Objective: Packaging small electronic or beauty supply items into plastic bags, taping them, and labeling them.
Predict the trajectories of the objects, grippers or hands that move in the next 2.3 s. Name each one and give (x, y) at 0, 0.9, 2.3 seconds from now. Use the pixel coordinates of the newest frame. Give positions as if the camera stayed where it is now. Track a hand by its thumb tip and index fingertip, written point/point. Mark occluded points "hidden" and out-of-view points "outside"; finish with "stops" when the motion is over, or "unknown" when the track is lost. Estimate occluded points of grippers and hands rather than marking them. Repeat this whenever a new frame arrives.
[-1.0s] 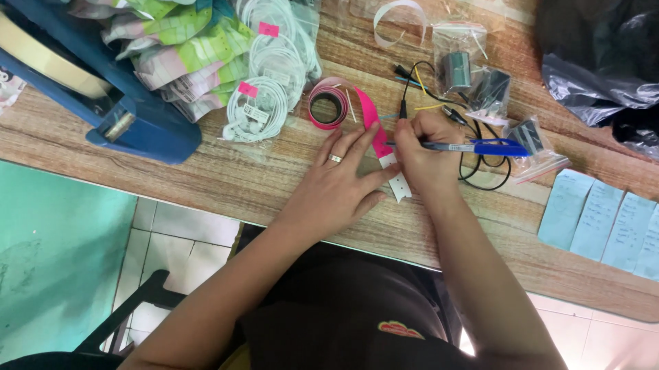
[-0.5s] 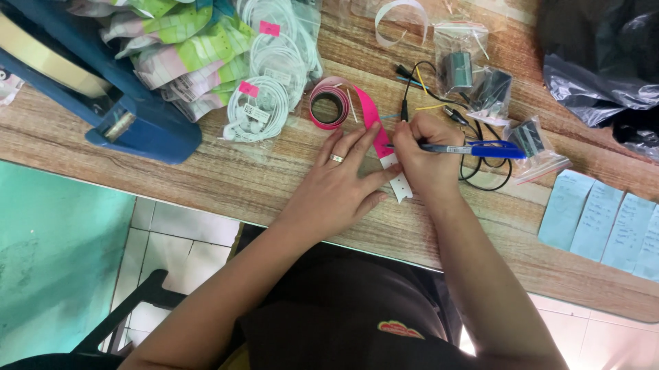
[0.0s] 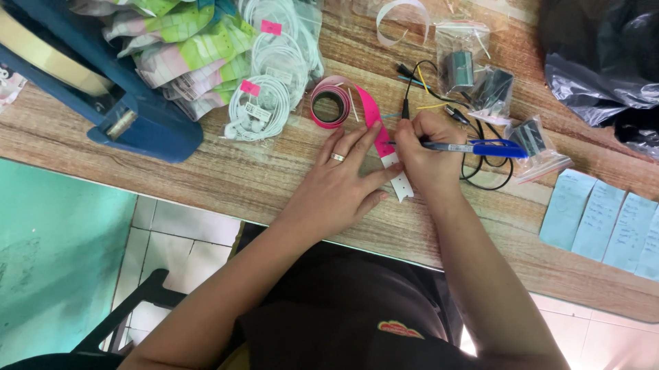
blue ballpoint pen: (462, 148) (458, 146) (401, 107)
right hand: (408, 119)/(409, 142) (398, 118)/(406, 143) (399, 139)/(415, 130)

